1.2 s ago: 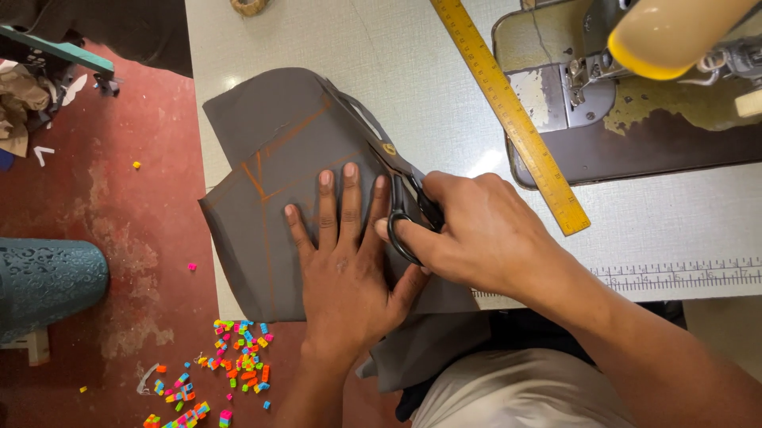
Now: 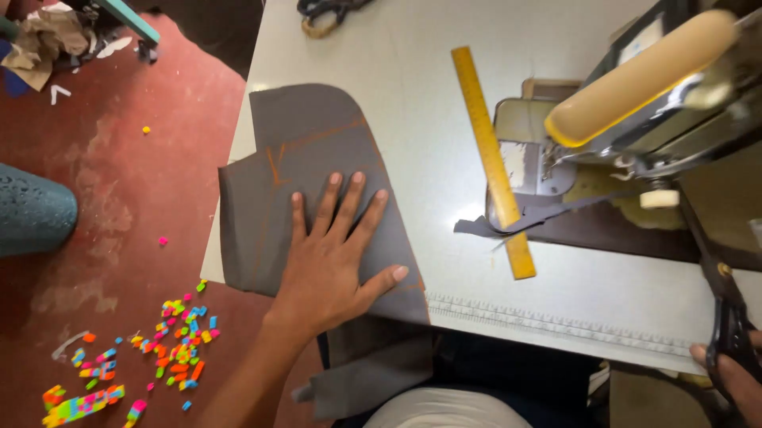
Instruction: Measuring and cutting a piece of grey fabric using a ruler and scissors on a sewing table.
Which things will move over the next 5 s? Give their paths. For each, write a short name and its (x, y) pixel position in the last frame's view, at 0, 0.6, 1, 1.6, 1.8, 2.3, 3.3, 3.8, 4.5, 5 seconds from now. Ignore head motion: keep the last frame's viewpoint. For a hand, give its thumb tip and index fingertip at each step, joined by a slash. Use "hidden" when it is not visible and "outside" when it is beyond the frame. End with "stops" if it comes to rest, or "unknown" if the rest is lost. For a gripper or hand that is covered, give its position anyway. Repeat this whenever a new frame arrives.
grey fabric piece with orange chalk lines: (327, 208) (321, 207) (315, 216) (315, 225) (316, 227) (315, 229) (313, 237) (330, 270) (334, 263) (336, 262)
black-handled scissors with brass pivot: (724, 279) (720, 246) (720, 246) (720, 246) (720, 246) (720, 246) (715, 245) (759, 250) (579, 332) (543, 317)
left hand: (404, 268)/(383, 192) (377, 220)/(371, 187) (374, 227)/(375, 198) (368, 211)/(377, 192) (360, 203)/(356, 172) (384, 202)/(370, 159) (390, 270)/(388, 221) (386, 365)/(405, 294) (391, 368)/(403, 305) (390, 363)/(401, 304)
right hand: (695, 347)/(716, 350) (619, 342)/(632, 302) (415, 344)/(404, 320) (397, 330)/(390, 317) (396, 334)/(391, 315) (394, 342)/(392, 314) (701, 306)/(729, 276) outside (688, 427)/(668, 400) (622, 401)/(604, 357)

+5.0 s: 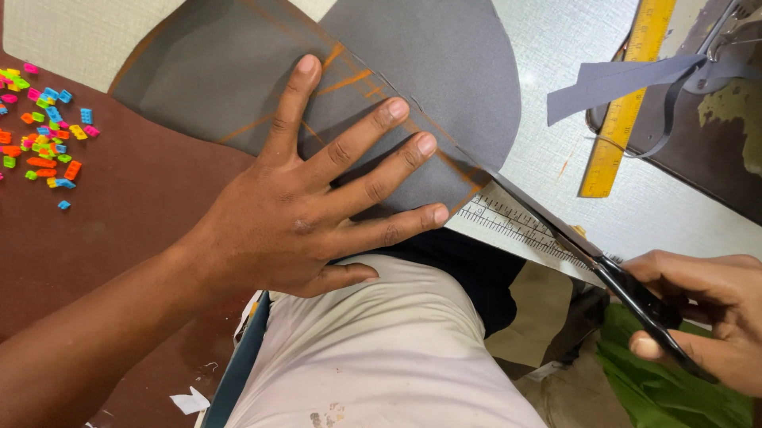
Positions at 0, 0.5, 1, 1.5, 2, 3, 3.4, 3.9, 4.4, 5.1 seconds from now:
grey fabric piece with orange chalk lines: (339, 105) (338, 104) (339, 105) (340, 100) (339, 100) (351, 97) (354, 92) (353, 98) (352, 100) (353, 91)
black-handled scissors with brass pivot: (583, 247) (584, 249) (566, 238) (554, 229) (545, 217) (514, 194) (505, 185) (489, 169) (470, 156) (460, 137)
right hand: (621, 342)/(612, 294) (615, 339)/(611, 304) (596, 330)/(598, 305) (582, 322)/(590, 297) (575, 316)/(587, 289) (534, 304)/(557, 269) (523, 293)/(548, 267) (510, 277)/(537, 255) (501, 267)/(524, 247) (492, 247)/(517, 228)

